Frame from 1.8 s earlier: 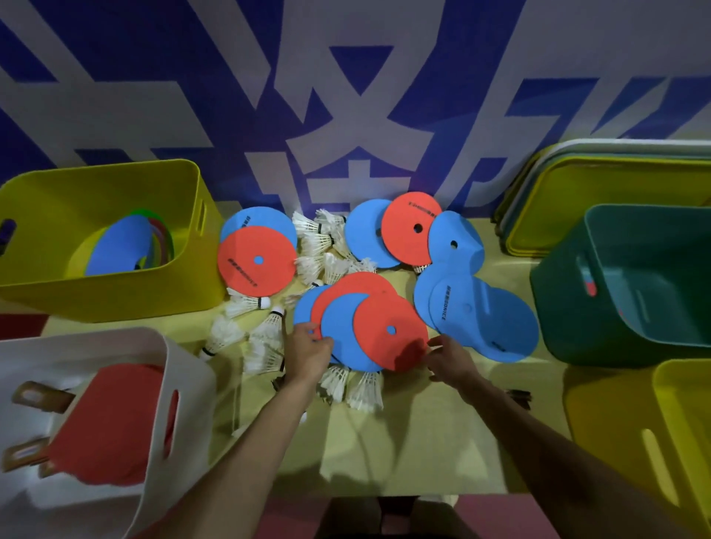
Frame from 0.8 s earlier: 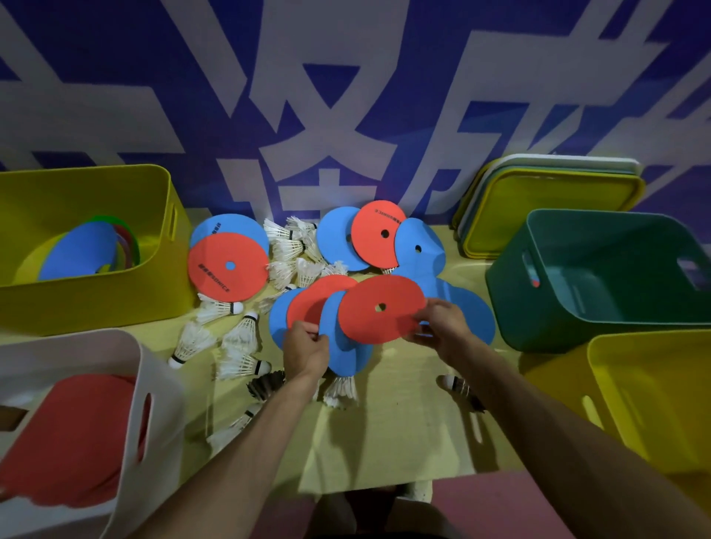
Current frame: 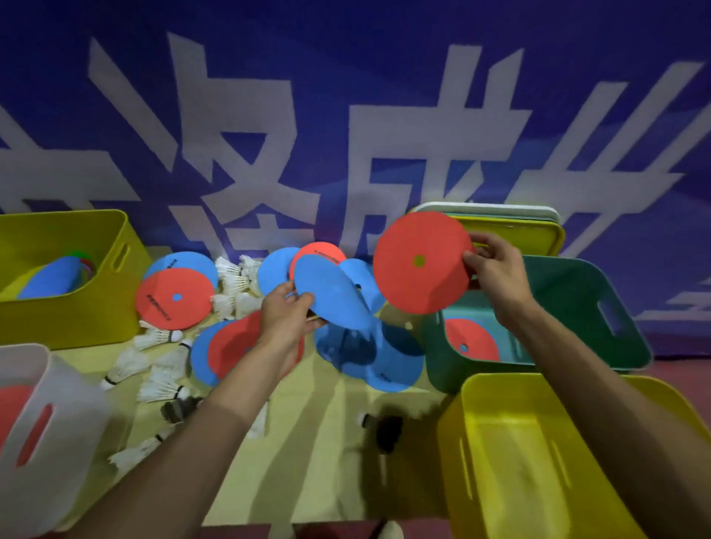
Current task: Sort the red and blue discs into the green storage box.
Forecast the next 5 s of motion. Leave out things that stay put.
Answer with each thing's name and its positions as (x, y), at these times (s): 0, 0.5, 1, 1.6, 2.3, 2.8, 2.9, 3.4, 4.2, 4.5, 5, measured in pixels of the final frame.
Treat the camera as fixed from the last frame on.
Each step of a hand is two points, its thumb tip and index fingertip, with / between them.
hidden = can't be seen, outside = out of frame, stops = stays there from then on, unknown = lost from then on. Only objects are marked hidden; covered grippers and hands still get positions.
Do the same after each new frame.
red flat disc: (422, 262) (515, 319) (498, 335) (620, 339) (620, 339) hidden hidden hidden hidden hidden hidden
blue flat disc: (331, 293) (408, 286) (404, 287) (481, 275) (480, 331) (487, 345) stops
red flat disc: (234, 347) (234, 347) (234, 347) (234, 347) (234, 347) (234, 347) (234, 347) (234, 347) (244, 347) (243, 343) (257, 310)
blue flat disc: (202, 352) (202, 352) (202, 352) (202, 352) (202, 352) (202, 352) (202, 352) (202, 352) (211, 355) (213, 358) (219, 336)
left hand: (310, 297)/(315, 283) (391, 294)/(391, 281) (390, 295)/(388, 280) (462, 285)/(460, 270) (425, 300)/(430, 288) (410, 303)/(414, 293) (406, 301)/(411, 292) (306, 300)/(312, 289) (201, 357)/(201, 343) (210, 351)/(214, 339) (204, 331)/(209, 317)
right hand: (463, 256)/(456, 236) (523, 304)/(510, 294) (497, 322)/(483, 315) (516, 284)/(511, 274) (515, 329)/(510, 316) (508, 316)/(501, 314) (497, 298)/(486, 294) (374, 281)/(363, 278) (266, 365)/(278, 356) (266, 358)/(281, 350) (309, 317)/(303, 303)

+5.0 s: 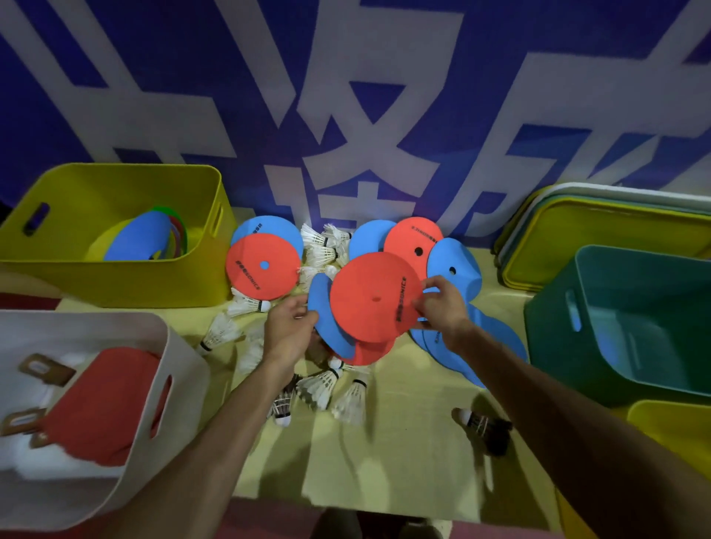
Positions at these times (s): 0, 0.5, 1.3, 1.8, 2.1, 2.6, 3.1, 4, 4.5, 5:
red flat disc: (375, 297) (567, 263) (630, 344) (605, 343) stops
blue flat disc: (327, 319) (457, 258) (571, 282) (628, 275) (654, 278) (663, 325) (599, 349) (616, 358) stops
left hand: (313, 313)/(315, 297) (432, 283)/(423, 259) (555, 303)/(547, 283) (601, 299)/(597, 270) (634, 302)/(625, 272) (629, 308)/(631, 288) (579, 308)/(577, 290) (386, 304)/(395, 293) (321, 325)/(317, 318) (326, 328)/(318, 313)
right hand: (422, 307)/(418, 291) (604, 273)/(616, 253) (638, 328)/(628, 319) (642, 323)/(628, 319) (702, 284)/(676, 290) outside (638, 336)/(626, 327) (501, 278)/(487, 274) (408, 336)/(401, 327) (399, 352)/(408, 342)

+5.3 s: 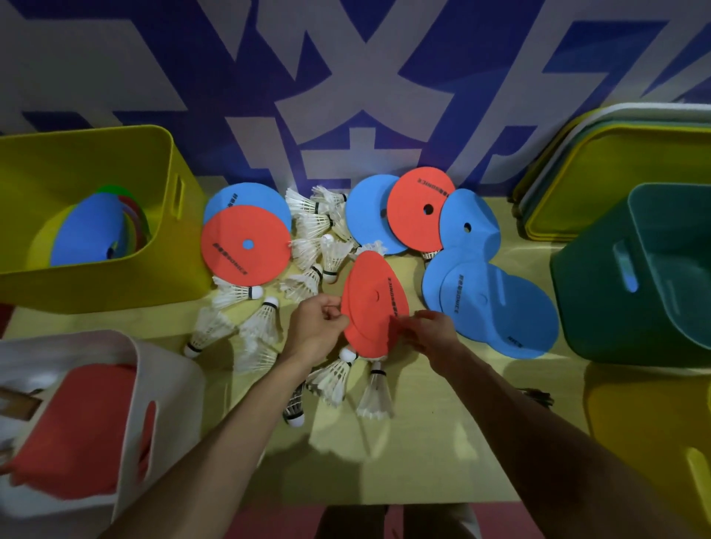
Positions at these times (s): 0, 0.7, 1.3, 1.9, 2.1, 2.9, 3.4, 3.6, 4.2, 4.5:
red flat disc: (379, 300) (444, 280) outside outside outside outside outside outside outside hidden
red flat disc: (354, 323) (367, 311) (571, 236) (681, 242) (663, 244) outside (708, 248) (677, 286) (633, 302) (633, 302)
left hand: (345, 316)/(348, 306) (329, 310)/(335, 292) (508, 274)/(509, 239) (646, 278)/(638, 236) (632, 283)/(625, 244) (703, 268)/(700, 221) outside/(689, 240) (681, 270)/(675, 240) (629, 281)/(632, 257) (576, 269)/(584, 252)
right hand: (393, 319)/(406, 322) (464, 280)/(461, 276) outside outside (695, 265)/(664, 251) (701, 246)/(683, 249) outside outside/(700, 262) (684, 279)/(665, 269) outside/(702, 211)

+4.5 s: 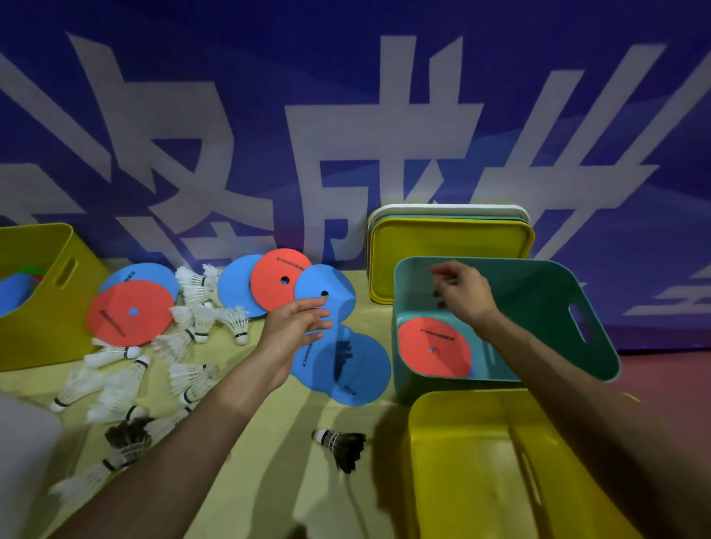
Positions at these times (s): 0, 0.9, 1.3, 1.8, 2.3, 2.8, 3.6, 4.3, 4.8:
blue flat disc: (361, 372) (361, 372) (365, 376) (360, 370) (346, 363) (314, 321) (454, 281) (435, 346) (463, 357)
blue flat disc: (327, 359) (327, 359) (337, 354) (314, 346) (266, 346) (232, 314) (317, 273) (337, 288) (405, 266)
left hand: (317, 315)/(325, 303) (304, 361)/(300, 353) (309, 363)/(307, 354) (289, 345)/(288, 339) (240, 344)/(241, 338) (201, 320)/(202, 311) (305, 280)/(303, 269) (323, 305)/(312, 279) (385, 287)/(376, 262)
right hand: (442, 282)/(431, 273) (358, 388)/(367, 385) (371, 396)/(370, 399) (365, 393)/(377, 394) (352, 384)/(359, 381) (324, 316)/(324, 305) (489, 279)/(496, 268) (460, 325)/(456, 318) (450, 265)/(440, 271)

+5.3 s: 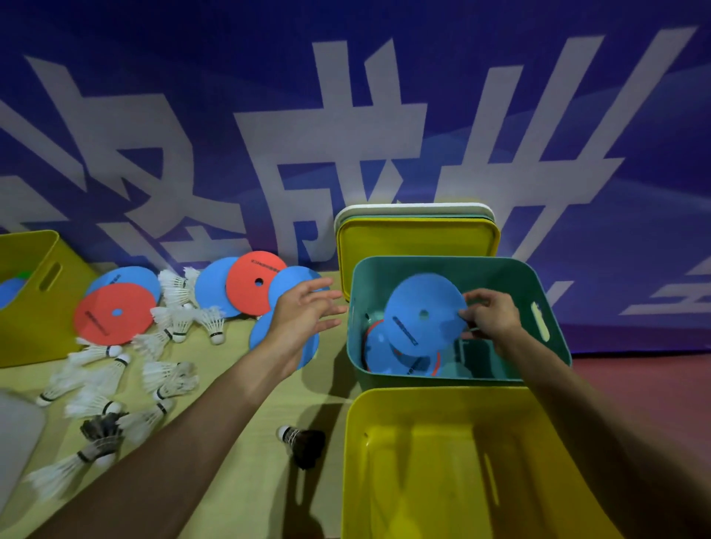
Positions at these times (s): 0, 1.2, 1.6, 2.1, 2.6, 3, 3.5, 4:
blue flat disc: (424, 315) (401, 348) stops
blue flat disc: (278, 341) (278, 341) (278, 341) (284, 342) (258, 329) (222, 294) (209, 272) (198, 250)
blue flat disc: (293, 284) (293, 284) (293, 284) (293, 284) (293, 284) (293, 284) (279, 275) (253, 250)
left hand: (331, 302)/(333, 282) (255, 314)/(260, 303) (228, 330)/(232, 326) (252, 339)/(255, 333) (235, 315)/(231, 311) (194, 288)/(190, 284) (179, 274)/(172, 270) (180, 263)/(167, 260)
right hand: (461, 313)/(460, 303) (379, 275)/(375, 267) (294, 293)/(291, 282) (303, 324)/(304, 318) (309, 326)/(312, 320) (288, 314)/(292, 313) (275, 295)/(280, 284) (295, 245)/(288, 237)

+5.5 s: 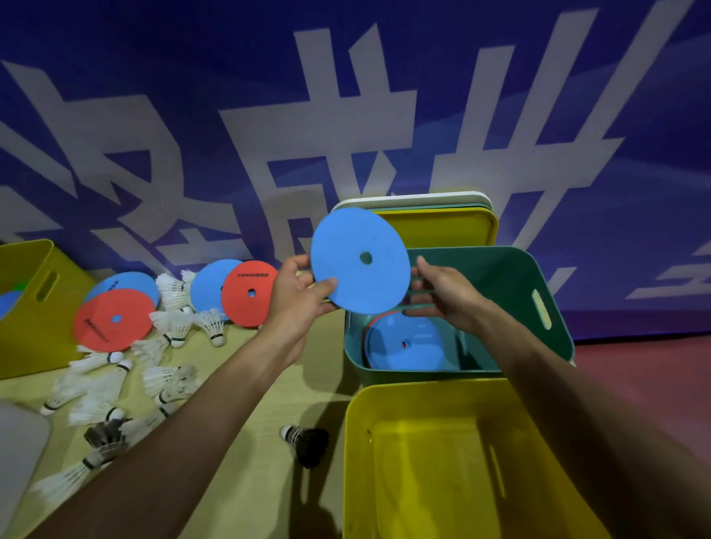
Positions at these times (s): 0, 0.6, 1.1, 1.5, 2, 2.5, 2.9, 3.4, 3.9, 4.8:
blue flat disc: (361, 260) (425, 311) (401, 339) (391, 332) stops
red flat disc: (250, 293) (250, 293) (250, 293) (250, 293) (250, 293) (245, 290) (257, 295) (247, 278) (247, 245) (422, 315)
blue flat disc: (209, 288) (209, 288) (209, 288) (209, 288) (209, 288) (209, 288) (213, 283) (210, 285) (171, 267) (299, 276)
left hand: (334, 277)/(322, 260) (316, 287)/(318, 273) (283, 294)/(291, 275) (284, 289)/(293, 274) (201, 301)/(208, 291) (170, 291)/(175, 284) (192, 287)/(198, 275) (192, 276)/(195, 268) (143, 262)/(146, 256) (272, 305)/(256, 291)
right hand: (414, 263)/(400, 278) (458, 309)/(454, 297) (430, 337)/(432, 328) (422, 286)/(416, 281) (285, 271)/(287, 263) (261, 291)/(276, 280) (274, 288)/(285, 286) (269, 264)/(266, 259) (273, 244)/(276, 230) (454, 302)/(457, 296)

